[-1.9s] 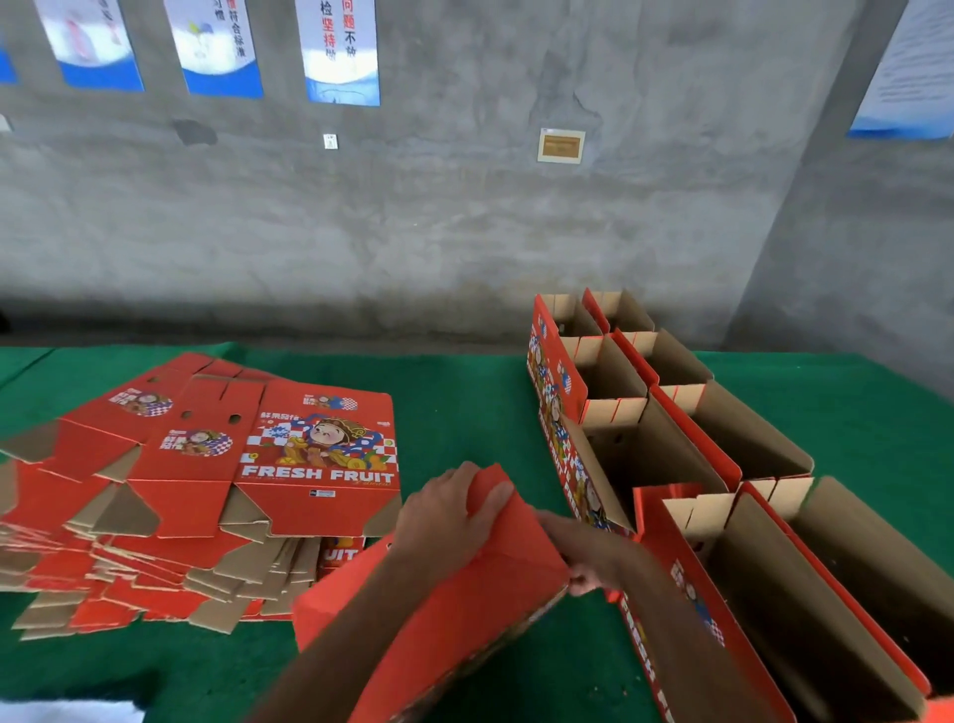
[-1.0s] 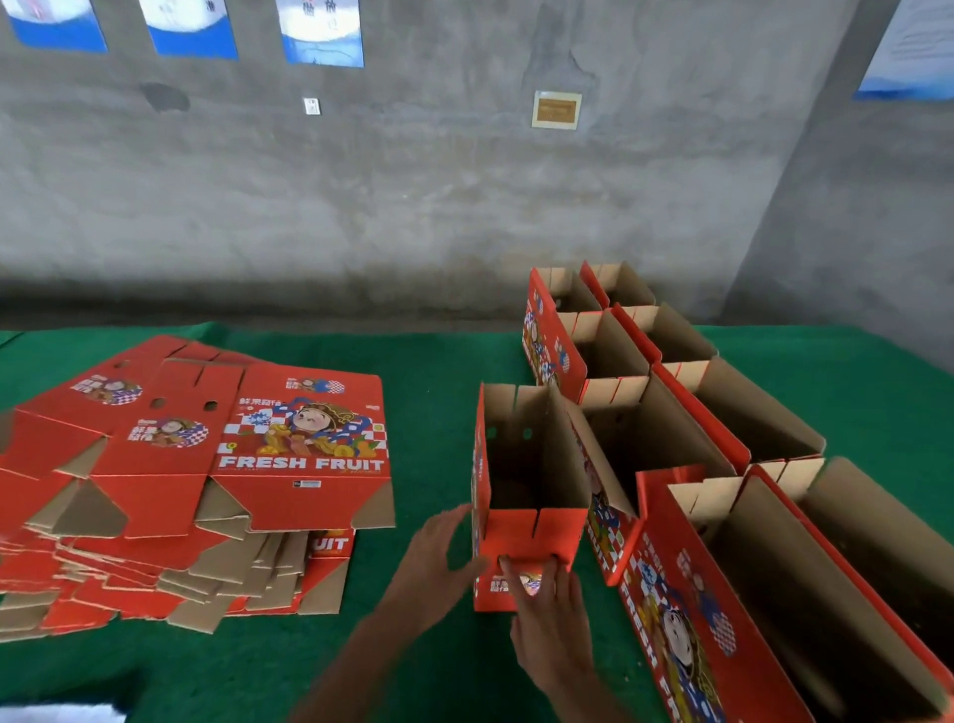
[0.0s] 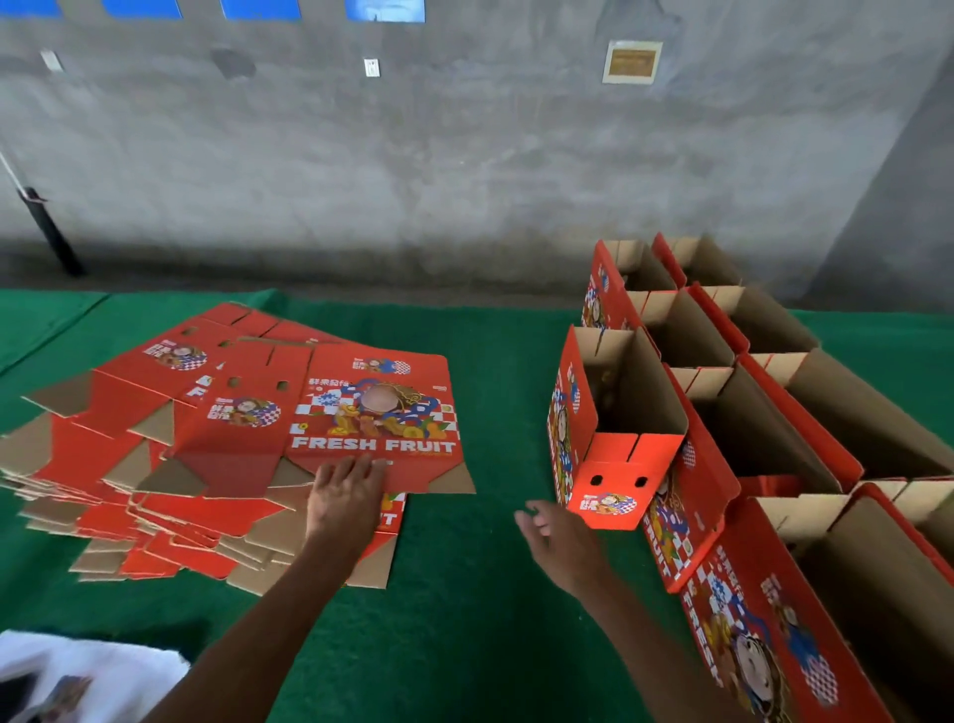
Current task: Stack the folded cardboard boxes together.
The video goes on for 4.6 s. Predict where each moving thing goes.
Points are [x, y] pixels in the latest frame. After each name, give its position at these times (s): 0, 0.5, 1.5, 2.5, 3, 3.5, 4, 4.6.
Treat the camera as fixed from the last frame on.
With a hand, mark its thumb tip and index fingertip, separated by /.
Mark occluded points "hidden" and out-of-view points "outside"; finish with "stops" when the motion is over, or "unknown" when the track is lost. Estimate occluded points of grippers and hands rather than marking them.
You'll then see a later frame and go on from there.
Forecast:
red Fresh Fruit cardboard box: [320, 417] [444, 470] [422, 522] [467, 587] [458, 594] [470, 577] [494, 564] [501, 586]
left hand: [382, 490]/[384, 457] [518, 523]/[522, 517] [422, 387]/[423, 384] [447, 458]/[451, 416] [394, 570]/[328, 478] [351, 544]/[268, 482] [443, 563]/[431, 521] [417, 554]/[393, 471]
right hand: [521, 508]/[531, 501] [604, 480]/[550, 464] [591, 525]/[583, 548] [563, 540]/[600, 578] [551, 548]/[641, 459] [547, 521]/[555, 460] [522, 451]/[520, 404] [559, 518]/[555, 472]

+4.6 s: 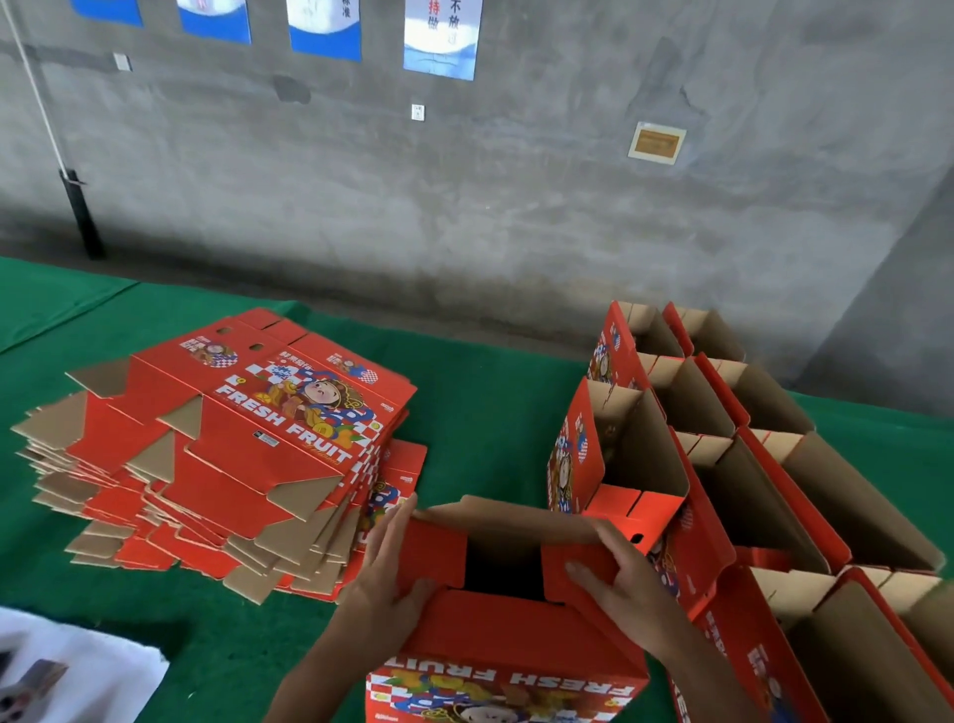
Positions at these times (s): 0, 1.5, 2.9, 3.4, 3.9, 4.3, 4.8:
red Fresh Fruit cardboard box: [507, 619] [492, 639] [588, 665] [622, 600] [649, 547] [635, 516] [635, 516]
left hand: [425, 577]/[415, 492] [429, 524]/[407, 511] unknown
right hand: [564, 560]/[564, 515] [607, 564]/[580, 651] outside unknown

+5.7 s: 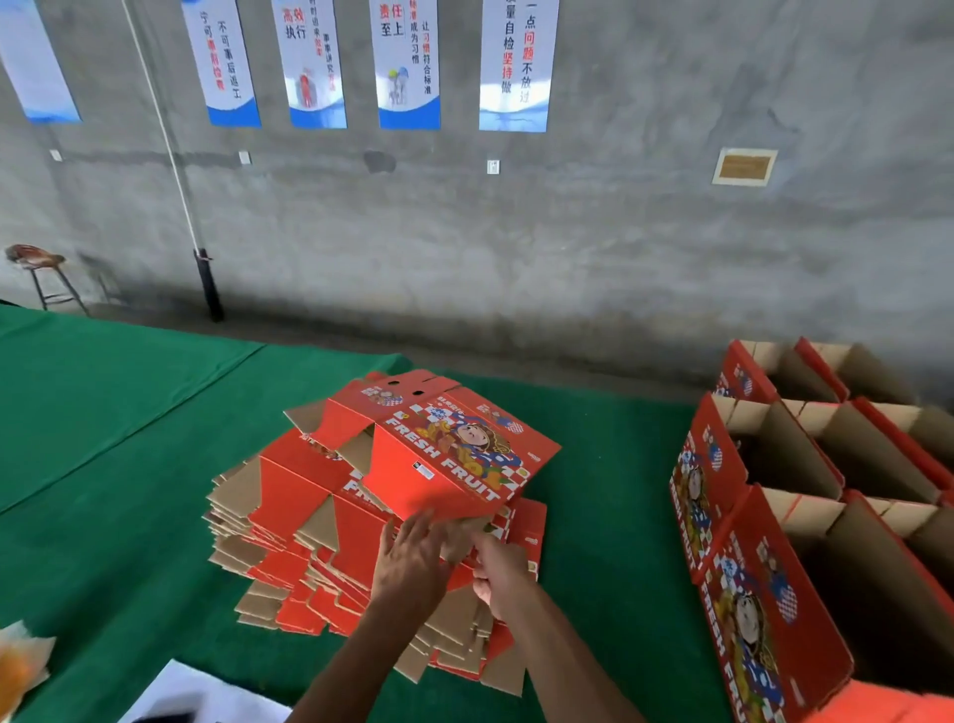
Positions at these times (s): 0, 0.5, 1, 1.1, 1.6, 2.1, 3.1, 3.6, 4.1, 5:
red Fresh Fruit cardboard box: [429, 440] [436, 456] [561, 490] [589, 519] [665, 633] outside outside outside outside outside
left hand: [461, 550]/[454, 521] [490, 592]/[480, 543] [502, 533]/[481, 479] [497, 537]/[471, 475] [597, 643]/[606, 643] outside outside/[660, 698] outside/[660, 622] outside/[755, 702] outside/[692, 653]
right hand: [457, 535]/[468, 545] [476, 542]/[486, 550] [696, 552]/[694, 541] [761, 595]/[752, 573] [912, 686]/[903, 663] outside outside outside outside outside

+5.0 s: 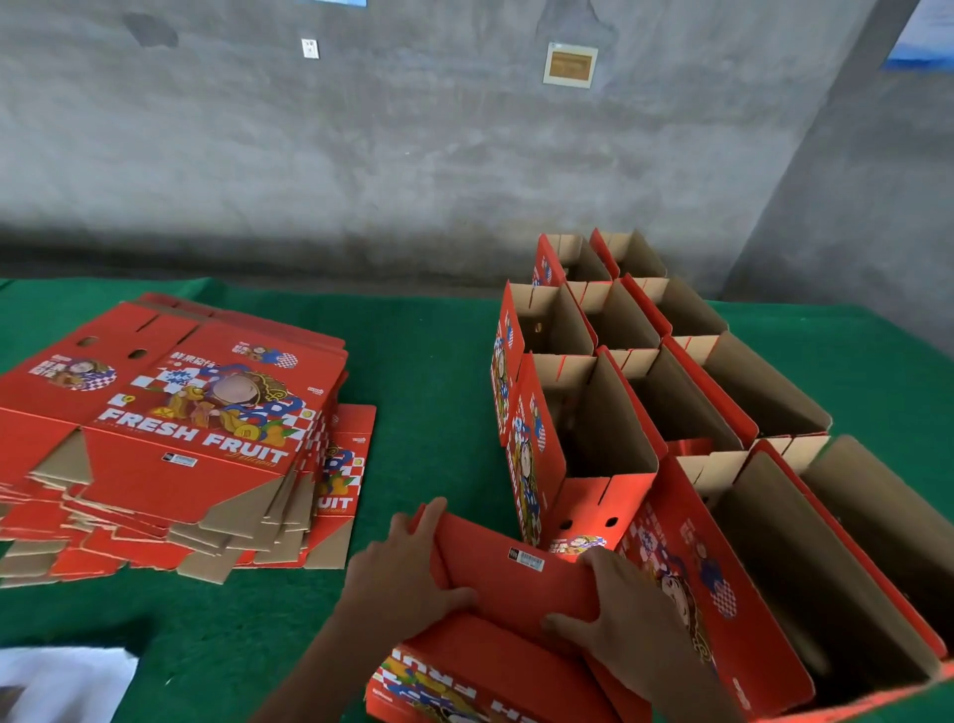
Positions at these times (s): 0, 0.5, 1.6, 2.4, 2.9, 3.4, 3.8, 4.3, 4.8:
red Fresh Fruit cardboard box: [540, 332] [540, 332] [540, 332] [540, 332] [540, 332] [540, 332] [536, 297] [526, 279] [521, 259]
red Fresh Fruit cardboard box: [581, 444] [581, 444] [581, 444] [581, 444] [581, 444] [581, 444] [574, 373] [555, 344] [545, 316]
red Fresh Fruit cardboard box: [507, 626] [468, 612] [460, 526] [566, 672] [651, 705] [633, 579] [616, 513] [594, 477] [580, 431]
left hand: [487, 589]/[446, 487] [413, 519]/[371, 499] [394, 486]/[395, 454] outside/[513, 695] outside [638, 710]/[589, 606] [600, 603]/[576, 525] [586, 538]/[565, 475] [565, 479]/[549, 430]
right hand: [538, 610]/[569, 554] [583, 574]/[576, 620] [447, 619]/[433, 555] outside outside outside [593, 658]/[598, 619] [574, 592]/[580, 561] [568, 534]/[567, 496]

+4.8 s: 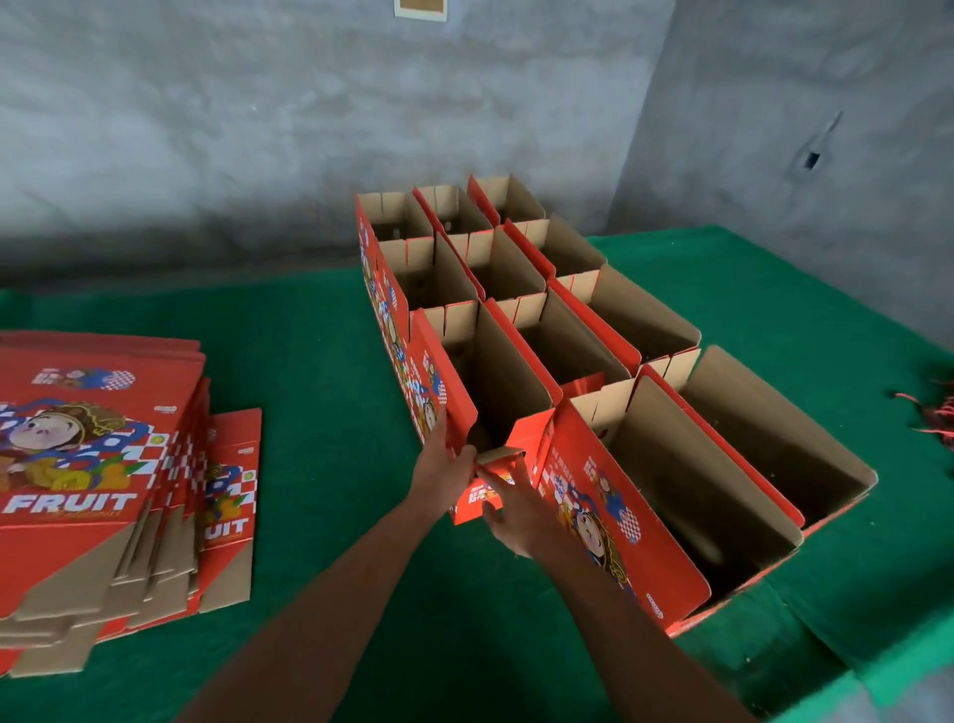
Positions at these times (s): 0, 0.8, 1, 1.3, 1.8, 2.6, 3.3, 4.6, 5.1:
red Fresh Fruit cardboard box: [480, 395] [456, 406] stops
red Fresh Fruit cardboard box: outside outside outside outside outside outside [233, 512] outside outside
left hand: [469, 448]/[446, 401] [200, 492]/[186, 458] [74, 544]/outside [64, 569]/outside [7, 600]/[15, 547] outside [86, 629]/[111, 633] outside [154, 665]/[170, 562]
right hand: [483, 501]/[477, 463] [252, 480]/[256, 476] [130, 526]/[145, 515] [113, 538]/[136, 524] [56, 612]/[104, 586] [163, 533]/[188, 510] [389, 562]/[400, 518] [404, 595]/[436, 515] [348, 583]/[336, 545]

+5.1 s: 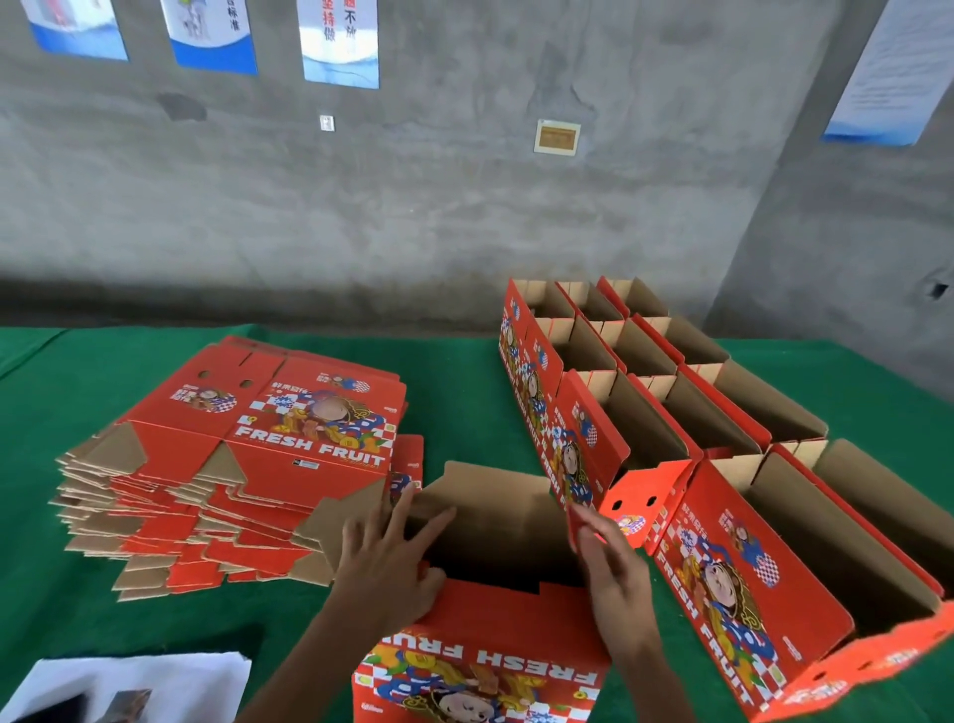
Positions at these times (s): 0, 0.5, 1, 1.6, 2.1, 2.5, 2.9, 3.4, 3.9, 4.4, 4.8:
red Fresh Fruit cardboard box: [480, 604] [486, 606] [477, 616] [477, 620] [475, 626] [548, 581] [658, 634] [692, 582] [679, 547] stops
left hand: [440, 561]/[451, 498] [411, 542]/[409, 472] [476, 540]/[430, 490] [483, 536]/[451, 494] [478, 547]/[449, 497] [441, 500]/[462, 523] [607, 610]/[620, 600] [687, 616]/[658, 588] [518, 534]/[523, 523] [301, 506]/[246, 462] [294, 502]/[268, 468]
right hand: [587, 524]/[571, 502] [551, 571]/[564, 489] [534, 559]/[539, 545] [578, 520]/[585, 541] [583, 607]/[572, 679] [607, 556]/[613, 519] outside/[623, 676] outside/[705, 684] [546, 555]/[550, 547] [355, 497]/[359, 493] [376, 479]/[391, 481]

